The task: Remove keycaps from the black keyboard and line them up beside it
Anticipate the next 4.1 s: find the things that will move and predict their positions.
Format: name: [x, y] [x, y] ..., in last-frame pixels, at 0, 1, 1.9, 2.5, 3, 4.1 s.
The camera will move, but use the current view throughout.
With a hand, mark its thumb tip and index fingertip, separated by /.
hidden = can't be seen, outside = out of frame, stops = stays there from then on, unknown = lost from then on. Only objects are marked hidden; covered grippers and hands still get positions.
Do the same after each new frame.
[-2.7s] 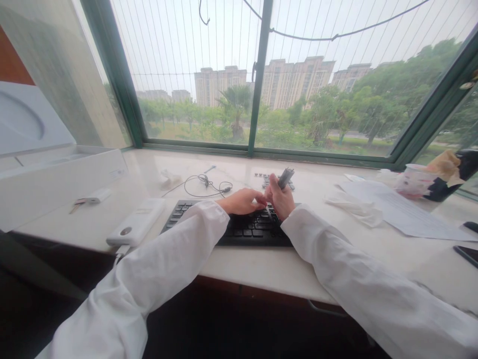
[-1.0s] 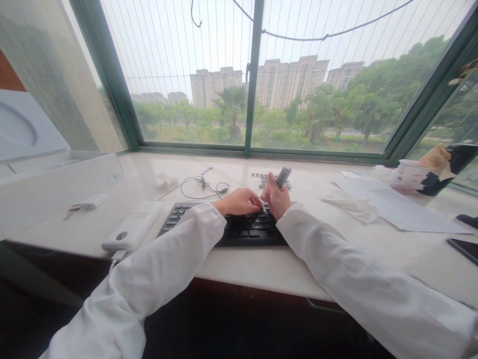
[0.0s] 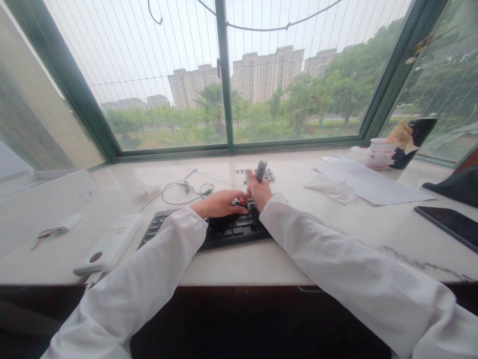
gray-handled prying tool: [260, 175] [252, 175] [244, 183] [248, 181] [246, 183] [257, 172]
left hand: [247, 211]/[246, 204] [244, 208]/[241, 206] [242, 207]/[241, 205] [242, 210]/[242, 209] [241, 208]/[240, 208] [239, 202]/[239, 200]
right hand: [247, 169]/[252, 185] [240, 169]/[246, 187] [232, 181]/[241, 194] [235, 178]/[242, 192] [233, 182]/[240, 195] [250, 171]/[254, 178]

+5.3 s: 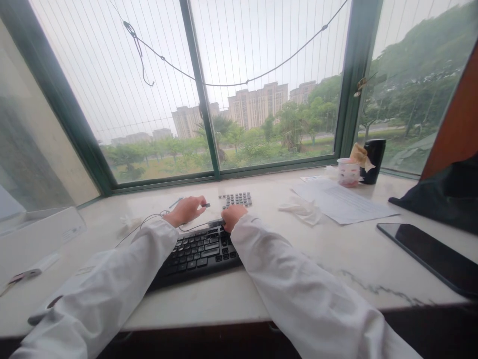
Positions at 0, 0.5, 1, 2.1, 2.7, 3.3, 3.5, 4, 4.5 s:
gray-handled prying tool: hidden hidden hidden [231, 195] [225, 204] [229, 204] [224, 205] stops
black keycap: [207, 205] [222, 196] [222, 198] hidden hidden hidden hidden hidden hidden
left hand: [205, 208]/[205, 205] [219, 197]/[219, 197] [221, 199]/[222, 198] [211, 239]/[213, 235] [212, 244]/[213, 240] [209, 243]/[214, 239] stops
right hand: [224, 226]/[225, 220] [225, 226]/[224, 219] [225, 226]/[224, 220] [221, 192]/[227, 206] [212, 203]/[223, 216] [217, 202]/[225, 216] [212, 203]/[219, 218] stops

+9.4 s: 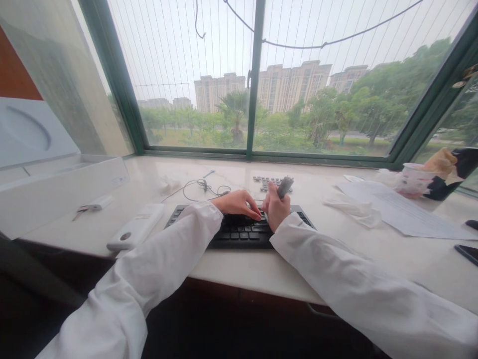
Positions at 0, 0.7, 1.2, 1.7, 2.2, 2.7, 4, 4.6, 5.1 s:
black keycap: hidden hidden hidden hidden hidden hidden [252, 190] [258, 178] [259, 181]
left hand: [261, 219]/[259, 216] [260, 219]/[260, 216] [260, 219]/[260, 216] [261, 222]/[258, 217] [260, 223]/[259, 216] [260, 220]/[258, 215] [252, 193]/[249, 191] [259, 182]/[255, 179] [259, 183]/[257, 180]

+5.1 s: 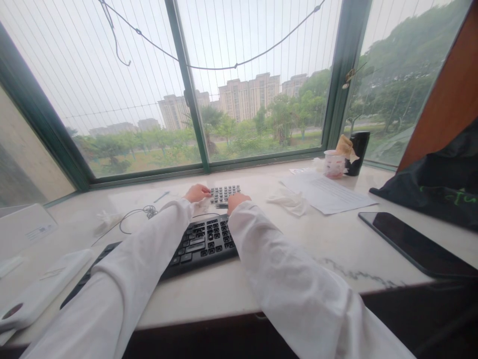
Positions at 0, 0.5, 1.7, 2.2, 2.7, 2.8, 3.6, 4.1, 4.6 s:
gray-handled prying tool: [223, 205] hidden [210, 194] [218, 195] [210, 201] [210, 202] [209, 202] [207, 204] [185, 217]
left hand: [211, 196]/[210, 193] [209, 196]/[207, 193] [192, 247]/[194, 239] [195, 246]/[198, 239] [196, 244]/[199, 239] [196, 244]/[199, 240] [194, 245]/[199, 240] [194, 244]/[197, 238] [195, 240]/[199, 230]

